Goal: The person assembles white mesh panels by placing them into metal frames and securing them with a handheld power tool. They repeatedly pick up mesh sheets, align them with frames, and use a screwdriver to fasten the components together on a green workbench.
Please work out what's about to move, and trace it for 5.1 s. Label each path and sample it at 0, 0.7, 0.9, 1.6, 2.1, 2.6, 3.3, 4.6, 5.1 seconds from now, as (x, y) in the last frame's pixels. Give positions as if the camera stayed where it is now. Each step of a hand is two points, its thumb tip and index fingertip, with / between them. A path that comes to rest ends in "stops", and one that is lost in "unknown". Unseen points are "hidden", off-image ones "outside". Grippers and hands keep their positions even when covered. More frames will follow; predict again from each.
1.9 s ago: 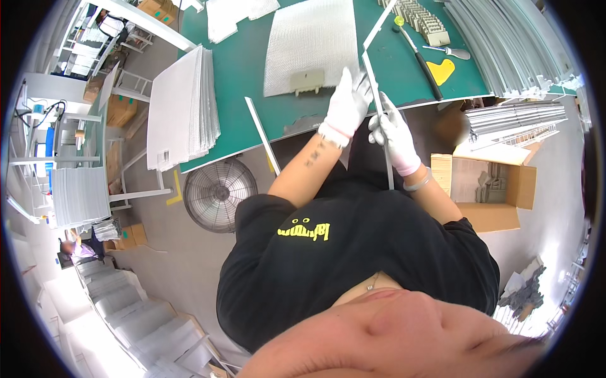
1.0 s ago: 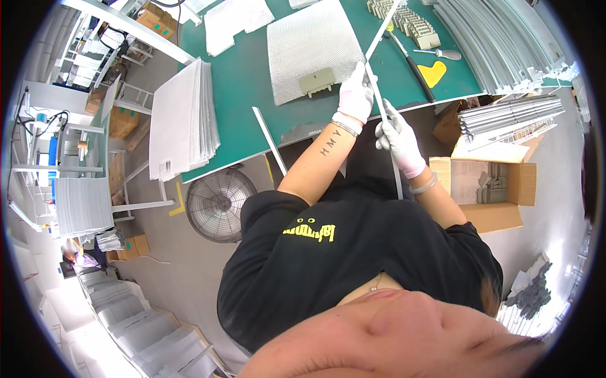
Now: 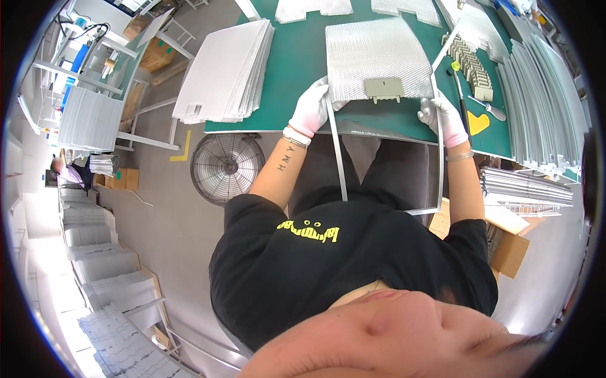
metal frame: (439, 156) (446, 164) (430, 163) (431, 112) (439, 107) (437, 108) (437, 108) (451, 73) (443, 97)
layered mesh panel with latch: (377, 61) (385, 42) (345, 31) outside outside outside outside outside (378, 11)
left hand: (328, 80)/(341, 71) (327, 97)/(300, 61) (286, 117)/(251, 84) (272, 56)/(258, 67) (286, 41)/(276, 25) (295, 46)/(287, 27) (290, 32)/(286, 13) (326, 74)/(322, 59) (306, 47)/(300, 45)
right hand: (431, 99)/(424, 87) (451, 103)/(442, 103) (429, 110)/(422, 101) (451, 51)/(448, 37) (462, 54)/(461, 40) (458, 59)/(459, 46) (457, 67)/(460, 51) (424, 78)/(422, 65) (456, 51)/(465, 67)

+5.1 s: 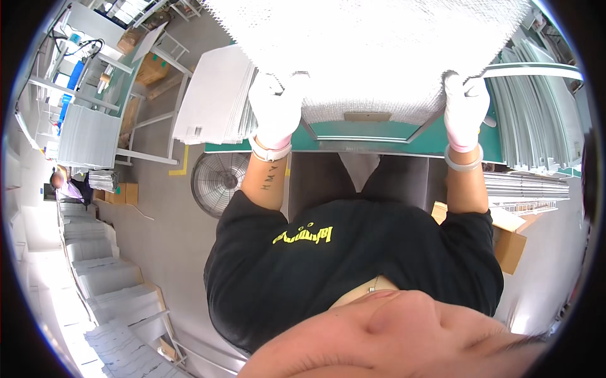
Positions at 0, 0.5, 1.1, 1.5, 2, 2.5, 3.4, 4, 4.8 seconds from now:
metal frame: (431, 121) (426, 118) (428, 149) (427, 158) (429, 165) (429, 165) (433, 160) (420, 108) (435, 101)
layered mesh panel with latch: (369, 52) (366, 89) (372, 194) (372, 201) (368, 207) (371, 206) (371, 199) (376, 117) (371, 89)
left hand: (301, 77)/(295, 75) (307, 111)/(302, 92) (334, 166)/(344, 151) (312, 148)/(323, 146) (381, 138)/(381, 138) (389, 139)/(393, 138) (381, 147)/(391, 140) (287, 139)/(269, 142) (291, 84)/(292, 76)
right hand: (445, 73)/(453, 88) (433, 100)/(435, 81) (459, 200)/(450, 189) (466, 216)/(456, 202) (460, 239)/(451, 221) (452, 241)/(449, 214) (467, 223)/(468, 187) (461, 123)/(454, 121) (451, 81)/(486, 34)

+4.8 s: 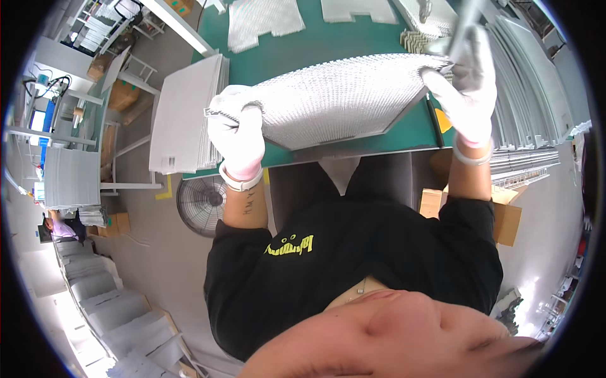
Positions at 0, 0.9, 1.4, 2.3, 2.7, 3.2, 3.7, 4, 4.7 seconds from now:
metal frame: (409, 106) (307, 77) (284, 61) (287, 63) (311, 28) (294, 50) (295, 48) (294, 51) (301, 26)
layered mesh panel with latch: (336, 102) (315, 117) (313, 107) (313, 105) (287, 76) (286, 71) (286, 72) (286, 73) (293, 55)
mallet with yellow tip and black handle: (433, 118) (433, 118) (433, 118) (433, 118) (429, 101) (480, 97) (505, 85) (432, 107) (419, 111)
power screwdriver with screw feeder: (426, 9) (426, 9) (426, 9) (426, 9) (426, 9) (426, 9) (426, 9) (426, 9) outside
left hand: (251, 107)/(251, 100) (255, 95)/(216, 84) (247, 78)/(216, 64) (242, 82)/(221, 69) (227, 49)/(220, 15) (404, 81)/(404, 42) (402, 71)/(397, 33) (401, 76)/(400, 41) (408, 60)/(397, 59)
right hand: (425, 78)/(462, 21) (361, 82)/(317, 69) (342, 65)/(296, 43) (358, 63)/(319, 38) (430, 112)/(435, 94) (484, 134)/(484, 100) (492, 125)/(490, 85) (439, 129)/(437, 103) unknown

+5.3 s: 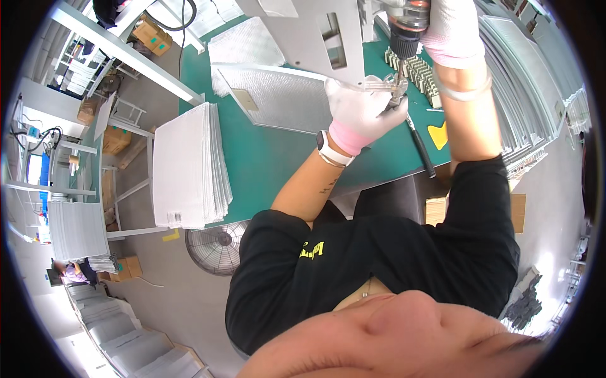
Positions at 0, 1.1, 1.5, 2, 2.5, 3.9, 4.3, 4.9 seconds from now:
metal frame: (289, 73) (265, 105) (298, 163) (380, 165) (395, 179) (377, 140) (446, 136) (521, 66)
layered mesh panel with latch: (289, 102) (269, 114) (298, 163) (381, 195) (396, 201) (373, 188) (446, 136) (521, 66)
power screwdriver with screw feeder: (402, 28) (441, 54) (426, 68) (425, 97) (405, 135) (466, 18) outside outside
notched mesh sheet: hidden hidden hidden hidden hidden (181, 167) (181, 167) (140, 156)
left hand: (399, 99)/(396, 94) (380, 153)/(371, 152) (307, 224)/(301, 211) (366, 183)/(352, 183) (376, 192)/(368, 187) (358, 173)/(342, 153) (207, 183)/(173, 172) (123, 205)/(127, 199)

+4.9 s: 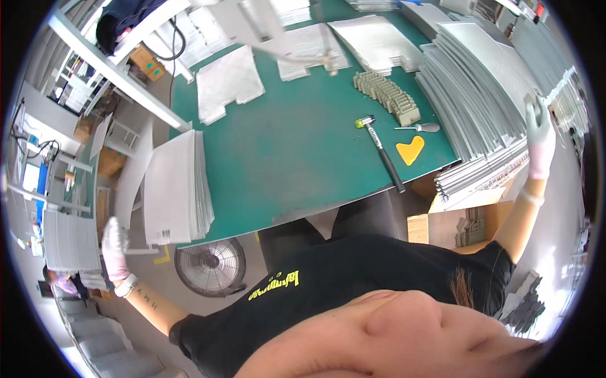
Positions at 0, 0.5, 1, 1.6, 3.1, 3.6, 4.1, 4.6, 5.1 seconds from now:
notched mesh sheet: (133, 175) (279, 161) (284, 158) (284, 158) (284, 158) (284, 158) (288, 158) (288, 159) hidden
notched mesh sheet: (228, 82) (228, 82) (228, 82) (227, 81) (219, 82) (288, 149) (292, 156) (299, 158) (299, 158)
left hand: (115, 217)/(120, 213) (324, 210)/(301, 199) (228, 107)/(211, 106) (215, 96)/(195, 94) (199, 116)/(180, 104) (272, 191)/(254, 174) (273, 193)/(258, 177) (273, 194)/(261, 174) (272, 112)/(259, 94)
right hand: (530, 108)/(537, 99) (319, 162)/(311, 144) (320, 153)/(308, 139) (318, 153)/(307, 138) (316, 140)/(309, 124) (335, 168)/(338, 133) (333, 172)/(332, 146) (335, 171)/(335, 154) (314, 74)/(329, 61)

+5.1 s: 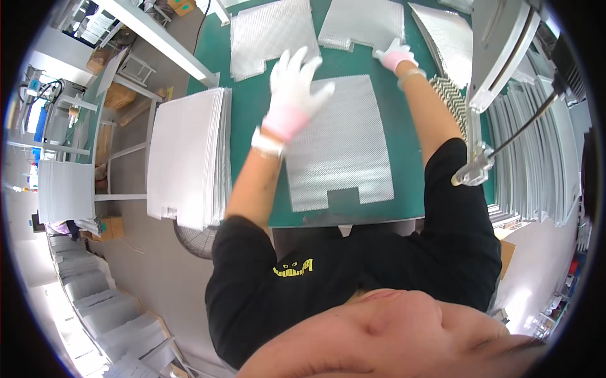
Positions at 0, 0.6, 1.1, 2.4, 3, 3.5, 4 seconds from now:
notched mesh sheet: (362, 21) (374, 19) (372, 18) (337, 141) (334, 144) stops
left hand: (330, 89)/(318, 62) (347, 25)/(338, 20) (352, 28)/(340, 13) (307, 181)/(283, 164) (305, 181)/(284, 166) (305, 179)/(291, 155) (306, 185)/(294, 158)
right hand: (378, 52)/(398, 43) (404, 42)/(408, 35) (394, 32)/(394, 24) (387, 181)/(392, 154) (377, 183)/(383, 158) (383, 163)/(385, 145) (298, 58)/(307, 45)

